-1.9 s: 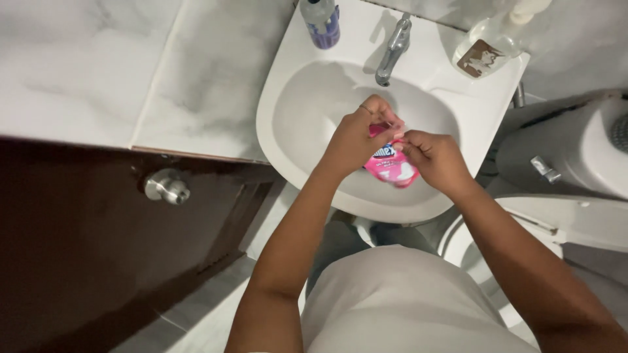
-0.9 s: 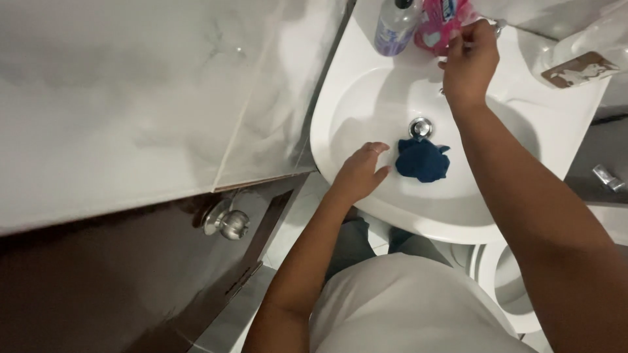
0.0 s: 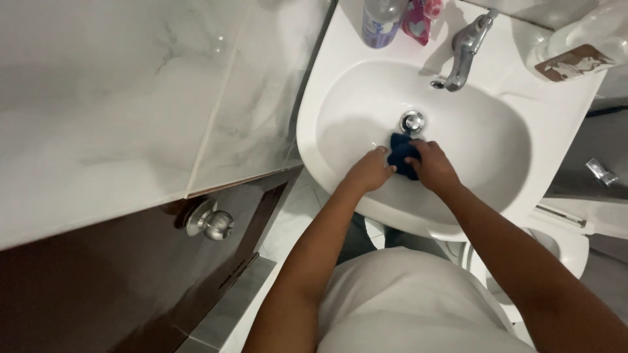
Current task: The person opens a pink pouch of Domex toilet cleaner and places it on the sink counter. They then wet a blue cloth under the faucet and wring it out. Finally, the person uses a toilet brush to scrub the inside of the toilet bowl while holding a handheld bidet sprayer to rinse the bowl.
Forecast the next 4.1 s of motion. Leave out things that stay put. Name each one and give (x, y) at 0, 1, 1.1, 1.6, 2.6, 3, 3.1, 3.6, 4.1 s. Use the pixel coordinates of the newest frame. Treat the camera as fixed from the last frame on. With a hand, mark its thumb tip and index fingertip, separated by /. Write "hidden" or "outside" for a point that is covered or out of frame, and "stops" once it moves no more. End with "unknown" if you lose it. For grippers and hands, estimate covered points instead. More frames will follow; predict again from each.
blue cloth: (403, 155) (424, 153) (420, 182) (417, 157) (394, 153) (401, 157) (400, 163) (417, 159) (417, 159)
left hand: (393, 165)/(385, 152) (428, 180)/(421, 165) (430, 179)/(420, 173) (412, 166)/(407, 143) (380, 128)/(392, 141) (400, 134)/(392, 143) (401, 146)/(389, 148) (418, 161)/(411, 159) (454, 221)/(471, 198)
right hand: (407, 161)/(412, 142) (403, 143)/(415, 155) (417, 125)/(422, 144) (434, 134)/(406, 146) (382, 144)/(396, 137) (406, 140)/(418, 143) (412, 149)/(420, 158) (437, 211)/(440, 194) (478, 274)/(500, 252)

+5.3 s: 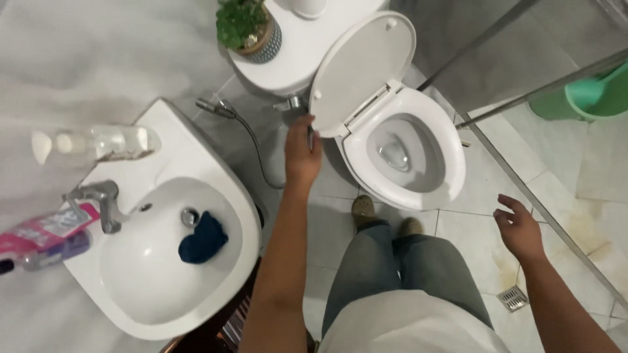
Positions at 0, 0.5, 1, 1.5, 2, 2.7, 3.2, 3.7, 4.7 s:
grey and white toilet brush: hidden hidden hidden hidden hidden (378, 21) outside (426, 63) (418, 164)
chrome handheld bidet sprayer: (214, 107) (214, 107) (214, 107) (214, 107) (214, 107) (214, 107) (214, 107) (214, 107) (215, 81)
left hand: (316, 134)/(312, 118) (311, 60)/(312, 34) (293, 49)/(286, 27) (289, 69)/(285, 46) (282, 68)/(286, 44) (287, 61)/(283, 38) (297, 68)/(291, 49) (278, 107)/(255, 107) (216, 84)/(204, 83)
right hand: (497, 218)/(500, 202) (463, 108)/(461, 94) (396, 21)/(395, 21) (377, 39)/(379, 31) (380, 44)/(383, 40) (386, 24)/(390, 19) (456, 25)/(469, 9) unknown

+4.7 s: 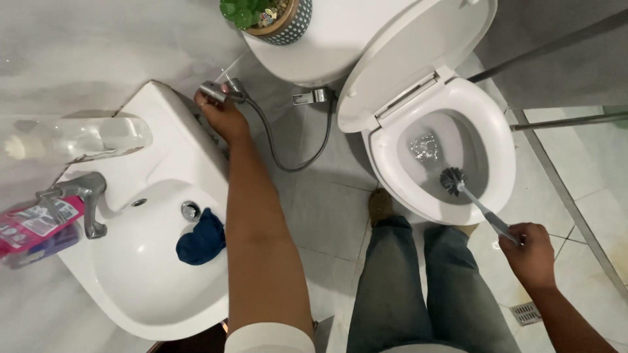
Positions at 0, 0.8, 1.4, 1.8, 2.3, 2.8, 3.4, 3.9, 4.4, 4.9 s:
grey and white toilet brush: (476, 203) (484, 213) (491, 219) (490, 219) (489, 219) (507, 192) (470, 203) (441, 177) (500, 201) (476, 144)
chrome handheld bidet sprayer: (219, 92) (332, 165) (438, 205) (476, 236) (472, 212) (464, 212) (448, 206) (446, 198) (444, 183) (441, 181)
left hand: (223, 87)/(208, 85) (341, 157)/(324, 150) (433, 206)/(412, 201) (457, 238)/(448, 230) (449, 213)/(441, 211) (442, 213)/(436, 212) (433, 215)/(425, 210) (429, 210)/(419, 204) (428, 195)/(417, 190) (431, 192)/(425, 191)
right hand: (502, 241)/(512, 234) (502, 249)/(513, 246) (507, 256)/(508, 236) (511, 260)/(510, 241) (503, 260)/(505, 242) (525, 235)/(517, 214) (490, 230)/(486, 217) (459, 214)/(457, 202) (515, 216)/(510, 212) (502, 178)/(495, 163)

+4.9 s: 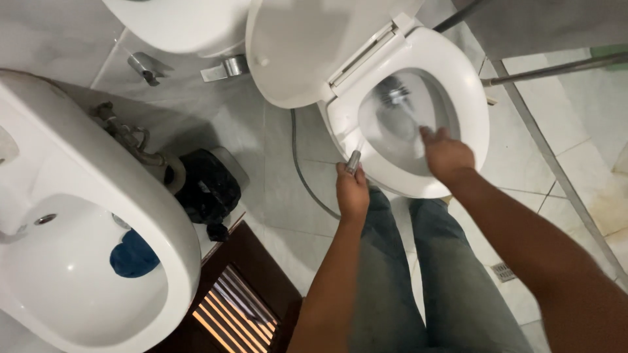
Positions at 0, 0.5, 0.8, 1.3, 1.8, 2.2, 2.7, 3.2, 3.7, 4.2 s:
grey and white toilet brush: (410, 114) (422, 107) (445, 151) (398, 114) (388, 129) (453, 156) (437, 158) (423, 159) (456, 140) (430, 165)
chrome handheld bidet sprayer: (352, 163) (369, 152) (369, 155) (359, 155) (366, 156) (387, 162) (397, 177) (390, 169) (411, 170) (414, 156)
left hand: (362, 170)/(358, 169) (375, 158)/(369, 160) (374, 162)/(369, 160) (365, 159)/(362, 163) (371, 163)/(364, 165) (387, 171)/(380, 167) (397, 185)/(389, 179) (390, 177)/(383, 174) (409, 174)/(402, 171) (414, 164)/(406, 161)
right hand: (435, 150)/(430, 133) (443, 143)/(449, 133) (468, 171)/(467, 158) (403, 154)/(407, 136) (412, 167)/(410, 149) (481, 170)/(477, 164) (460, 175)/(459, 172) (441, 180)/(438, 167) (473, 157)/(481, 160) (450, 182)/(451, 177)

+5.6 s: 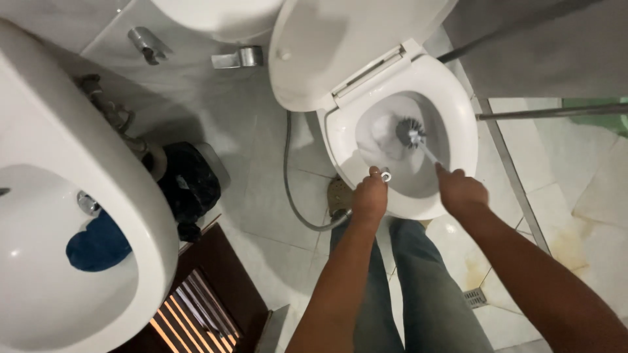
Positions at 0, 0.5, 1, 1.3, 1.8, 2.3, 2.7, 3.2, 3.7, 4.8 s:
grey and white toilet brush: (425, 149) (441, 173) (407, 198) (414, 200) (403, 203) (402, 200) (403, 198) (391, 190) (397, 184) (391, 176)
chrome handheld bidet sprayer: (384, 176) (396, 183) (351, 216) (351, 219) (354, 219) (288, 182) (213, 108) (160, 41) (168, 52) (124, 39)
left hand: (383, 182)/(376, 179) (391, 195)/(386, 189) (339, 236)/(340, 227) (338, 241)/(339, 231) (338, 244)/(341, 233) (251, 193)/(256, 185) (173, 127)/(171, 120) (108, 58)/(109, 53) (99, 36)/(96, 30) (79, 41)/(84, 40)
right hand: (449, 191)/(439, 166) (462, 210)/(454, 188) (427, 224)/(426, 212) (429, 226)/(428, 214) (424, 231)/(424, 214) (423, 229)/(423, 212) (418, 230)/(422, 212) (405, 217)/(409, 203) (410, 214)/(413, 200) (405, 206)/(408, 193)

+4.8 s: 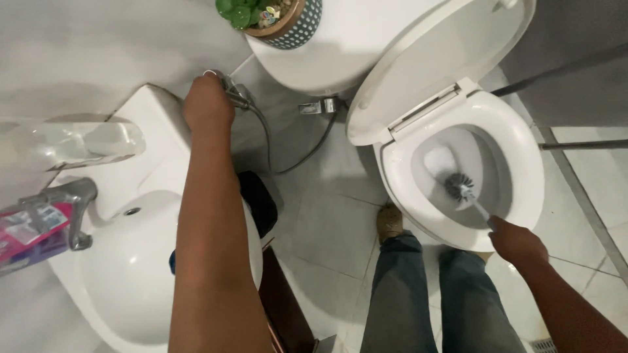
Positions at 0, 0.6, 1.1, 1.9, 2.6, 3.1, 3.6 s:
grey and white toilet brush: (475, 204) (479, 207) (481, 216) (579, 110) (446, 36) (450, 38) hidden
chrome handheld bidet sprayer: (226, 86) (223, 85) (212, 100) (212, 100) (212, 100) hidden hidden
left hand: (219, 88)/(221, 87) (219, 84)/(220, 80) (319, 173)/(295, 147) (390, 249)/(376, 226) (368, 246)/(355, 237) (366, 251)/(350, 245) (366, 241)/(351, 234)
right hand: (495, 236)/(495, 223) (499, 255)/(501, 236) (505, 249)/(500, 233) (582, 187)/(594, 158) (455, 56)/(457, 49) (455, 40)/(456, 30) (461, 32)/(462, 26)

